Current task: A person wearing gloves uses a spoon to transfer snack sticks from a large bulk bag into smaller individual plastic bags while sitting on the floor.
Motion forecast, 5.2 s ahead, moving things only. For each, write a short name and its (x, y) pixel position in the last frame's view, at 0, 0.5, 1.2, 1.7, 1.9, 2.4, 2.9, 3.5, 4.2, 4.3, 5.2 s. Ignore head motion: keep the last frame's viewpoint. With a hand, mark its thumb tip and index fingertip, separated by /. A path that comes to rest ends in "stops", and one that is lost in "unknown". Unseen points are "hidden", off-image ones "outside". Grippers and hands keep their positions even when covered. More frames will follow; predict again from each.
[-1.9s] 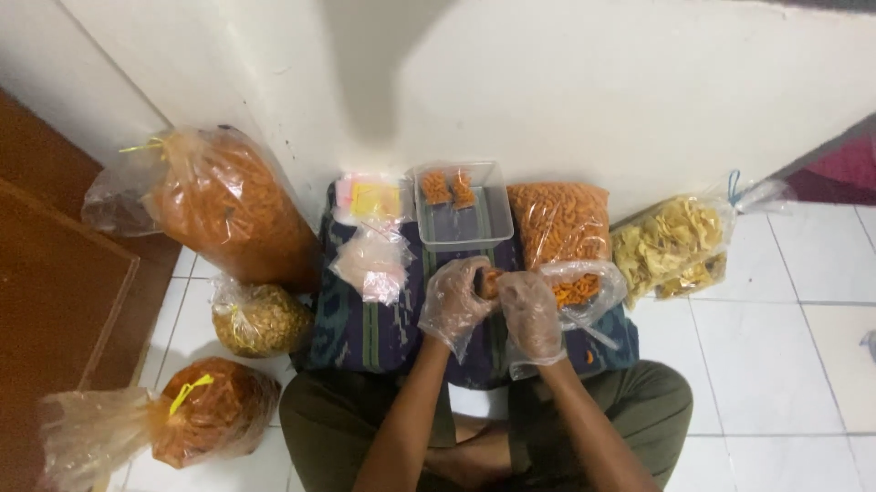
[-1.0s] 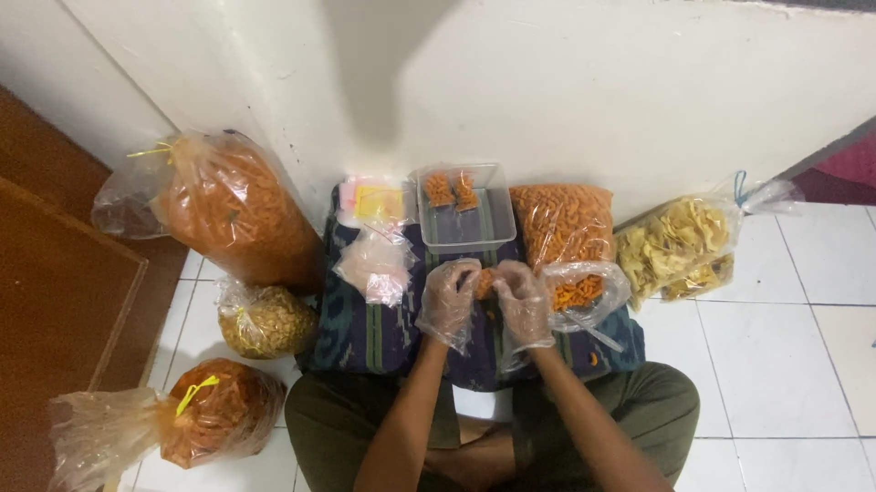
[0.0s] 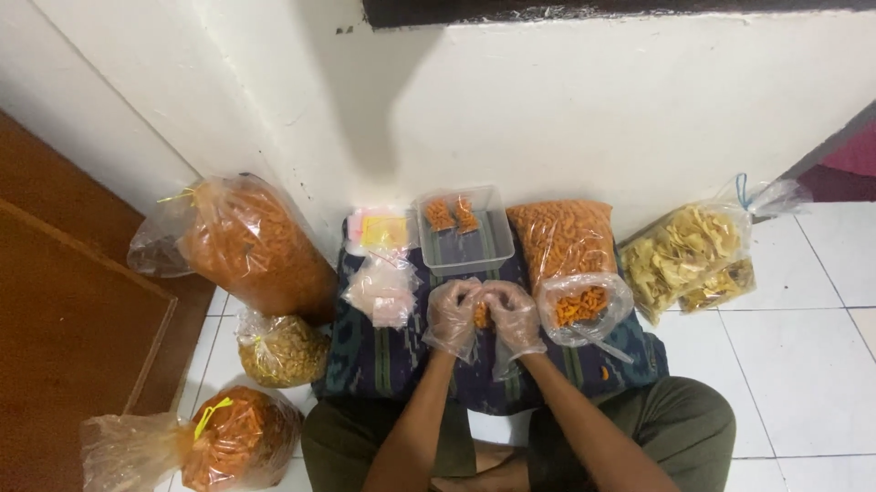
small snack-filled plastic bag: (480, 313) (483, 313) (483, 311) (486, 313) (483, 309) (486, 306) (487, 301) (493, 304) (491, 308) (489, 305) (494, 208)
left hand: (482, 283)/(477, 293) (487, 291)/(483, 290) (486, 287)/(484, 294) (490, 290)/(486, 294) (480, 286)/(480, 292) (484, 291)/(485, 291) (488, 282)/(485, 283) (497, 293)/(496, 292) (493, 288)/(493, 289) (489, 286)/(488, 287) (474, 280)/(487, 282)
right hand: (483, 291)/(484, 287) (494, 291)/(492, 294) (487, 293)/(490, 292) (497, 291)/(492, 295) (492, 294)/(490, 293) (493, 293)/(496, 287) (498, 293)/(498, 291) (499, 293)/(497, 295) (499, 297)/(500, 296) (498, 297)/(500, 297) (490, 192)/(496, 199)

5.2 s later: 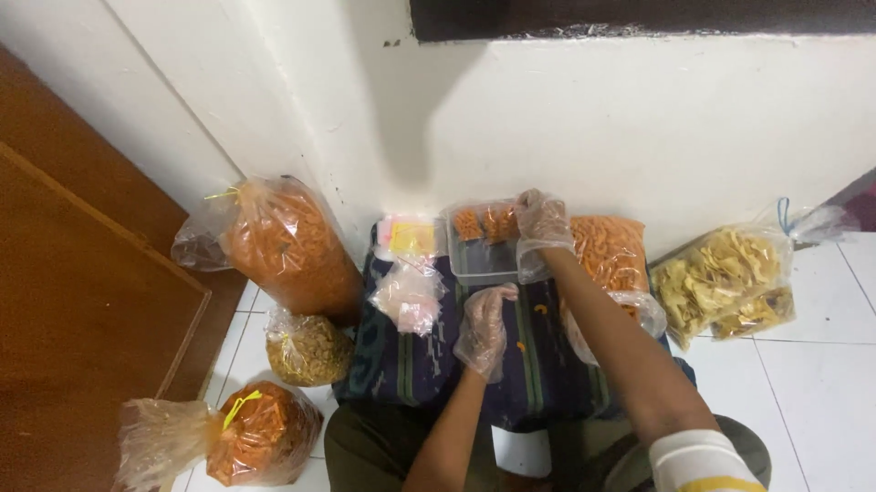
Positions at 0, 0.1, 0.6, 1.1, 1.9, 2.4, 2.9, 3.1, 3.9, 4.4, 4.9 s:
small snack-filled plastic bag: (521, 219) (520, 219) (509, 237) stops
small clear plastic bag: hidden hidden hidden hidden (409, 301) (454, 312) (492, 309) (495, 309) (501, 321) stops
left hand: (500, 289)/(514, 291) (499, 289)/(518, 295) (506, 285)/(511, 315) (423, 299)/(425, 306) (381, 294)/(377, 281) (424, 331)/(429, 330) (476, 295)/(484, 290) (483, 294)/(489, 287) (508, 321)/(502, 292) (504, 319)/(505, 300) (511, 323)/(511, 305)
right hand: (518, 203)/(524, 210) (520, 205)/(526, 202) (504, 259)/(494, 256) (462, 273)/(458, 266) (444, 322)/(436, 316) (498, 326)/(480, 317) (511, 308)/(511, 322) (501, 311)/(498, 317) (499, 317)/(501, 323) (506, 317)/(513, 311) (505, 319)/(509, 323)

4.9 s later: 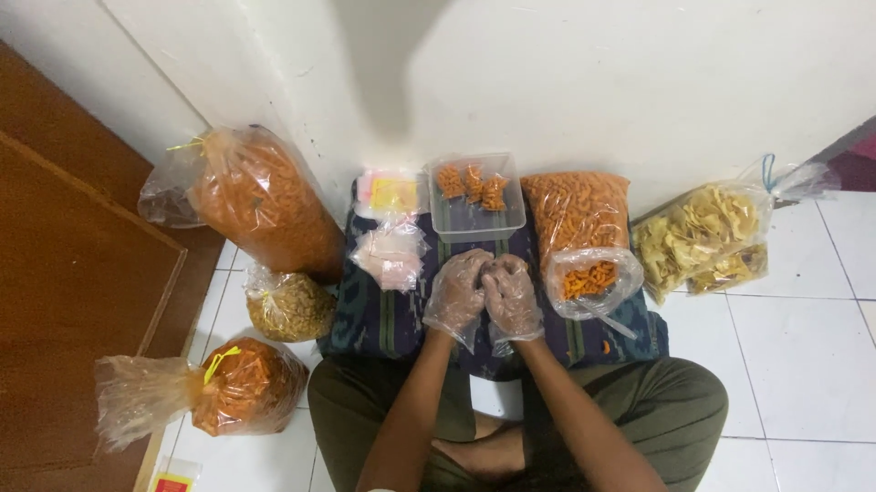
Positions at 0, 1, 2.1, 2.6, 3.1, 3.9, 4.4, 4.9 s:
right hand: (485, 272)/(489, 276) (484, 274)/(487, 270) (485, 280)/(488, 265) (486, 284)/(493, 267) (496, 274)/(490, 282) (491, 282)/(491, 267) (497, 284)/(500, 271) (613, 300)/(618, 295)

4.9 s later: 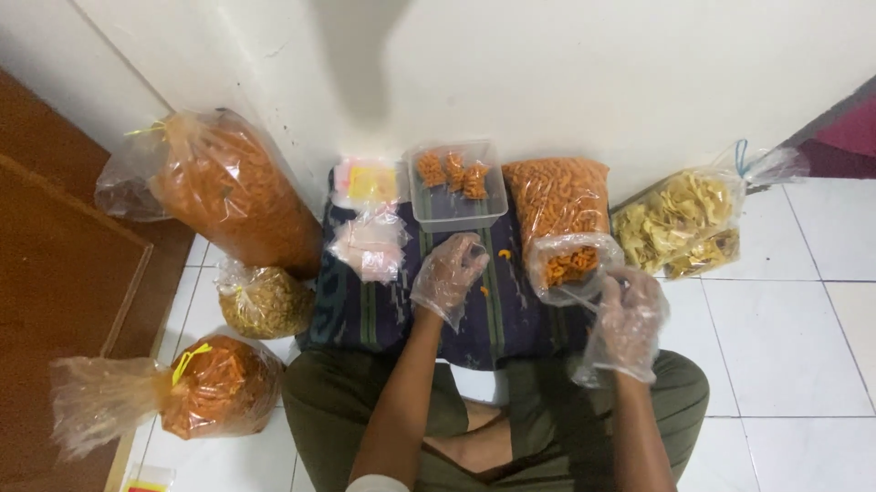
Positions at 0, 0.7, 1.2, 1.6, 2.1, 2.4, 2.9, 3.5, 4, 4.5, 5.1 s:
small clear plastic bag: (472, 257) (491, 259) (491, 254) (491, 254) (498, 253) (497, 252) (499, 254) (494, 257) stops
metal spoon: (587, 302) (588, 275) (599, 274) (602, 272) (608, 268) (610, 271) (563, 256) (526, 268) (512, 251) (509, 244) (642, 271)
left hand: (486, 257)/(476, 242) (512, 264)/(493, 247) (511, 259)/(494, 244) (516, 264)/(498, 243) (520, 264)/(500, 247) (520, 261)/(501, 247) (520, 264)/(503, 246) (516, 255)/(502, 249) (507, 252)/(493, 253) (515, 258)/(496, 256) (514, 258)/(492, 243)
right hand: (599, 280)/(605, 275) (584, 274)/(584, 270) (617, 266)/(615, 266) (621, 258)/(617, 258) (642, 254)/(637, 251) (643, 255)/(640, 246) (603, 232)/(594, 228) (532, 281)/(537, 267) (507, 243)/(509, 237) (510, 232)/(499, 226) (669, 255)/(665, 256)

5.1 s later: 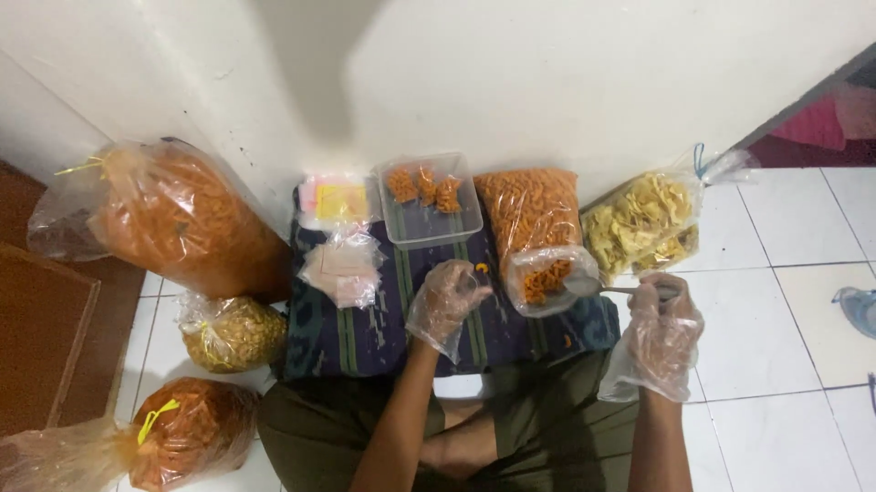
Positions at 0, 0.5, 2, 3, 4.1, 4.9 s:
metal spoon: (615, 288) (588, 294) (601, 290) (529, 283) (598, 299) (601, 295)
left hand: (493, 288)/(470, 274) (492, 291)/(469, 262) (500, 291)/(474, 284) (490, 294)/(469, 268) (490, 292)/(468, 251) (499, 293)/(469, 286)
right hand: (642, 284)/(639, 283) (598, 294)/(595, 298) (632, 290)/(630, 288) (564, 288)/(562, 278) (623, 296)/(613, 299) (629, 294)/(624, 293)

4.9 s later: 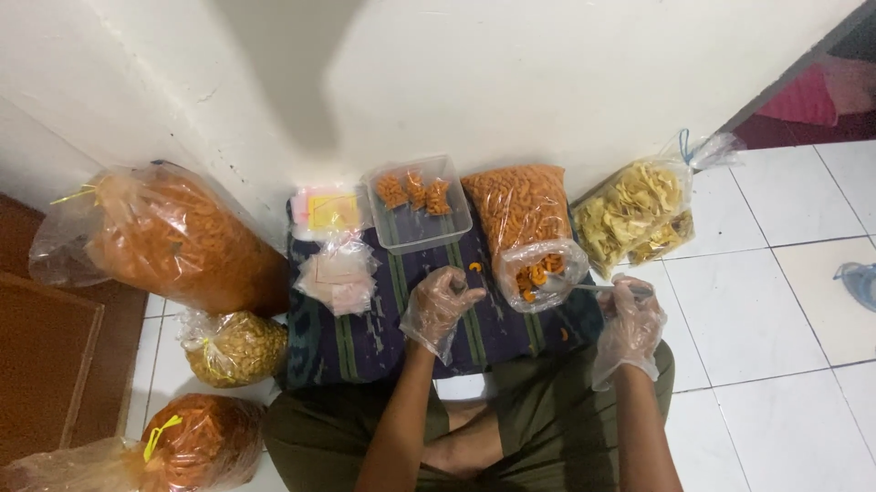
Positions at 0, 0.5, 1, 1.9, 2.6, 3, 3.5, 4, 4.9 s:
metal spoon: (589, 287) (565, 282) (508, 279) (549, 274) (568, 296) (575, 294) (566, 296) (587, 290) (519, 281)
left hand: (487, 291)/(458, 287) (489, 289)/(457, 288) (484, 285)/(461, 287) (486, 294)/(467, 267) (489, 291)/(469, 267) (490, 292)/(472, 264) (491, 293)/(472, 266) stops
right hand: (616, 284)/(611, 283) (593, 278)/(589, 276) (534, 263)/(530, 279) (571, 272)/(561, 272) (583, 288)/(580, 297) (604, 285)/(598, 290) (584, 294)/(575, 301) (618, 289)/(611, 292) (550, 284)/(539, 281)

